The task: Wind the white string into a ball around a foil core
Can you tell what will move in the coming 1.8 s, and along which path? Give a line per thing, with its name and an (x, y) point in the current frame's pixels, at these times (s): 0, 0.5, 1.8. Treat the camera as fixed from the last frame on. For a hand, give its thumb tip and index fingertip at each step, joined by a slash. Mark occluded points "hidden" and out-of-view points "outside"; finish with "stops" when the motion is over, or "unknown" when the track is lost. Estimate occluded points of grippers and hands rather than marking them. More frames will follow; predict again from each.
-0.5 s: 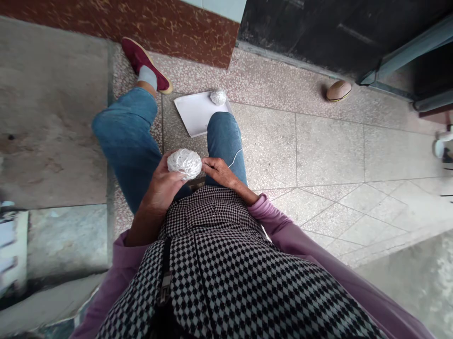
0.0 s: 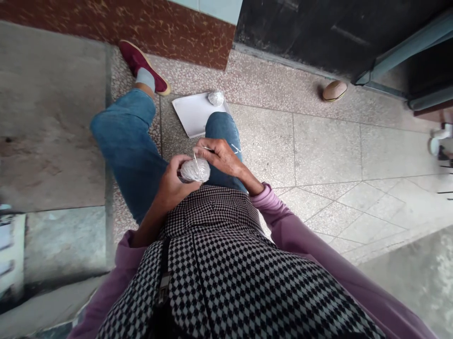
large white string ball: (195, 170) (176, 160) (182, 162)
left hand: (200, 182)/(189, 162) (188, 167)/(173, 154) (193, 167)/(178, 155)
right hand: (183, 148)/(200, 159) (183, 179)/(200, 186) unknown

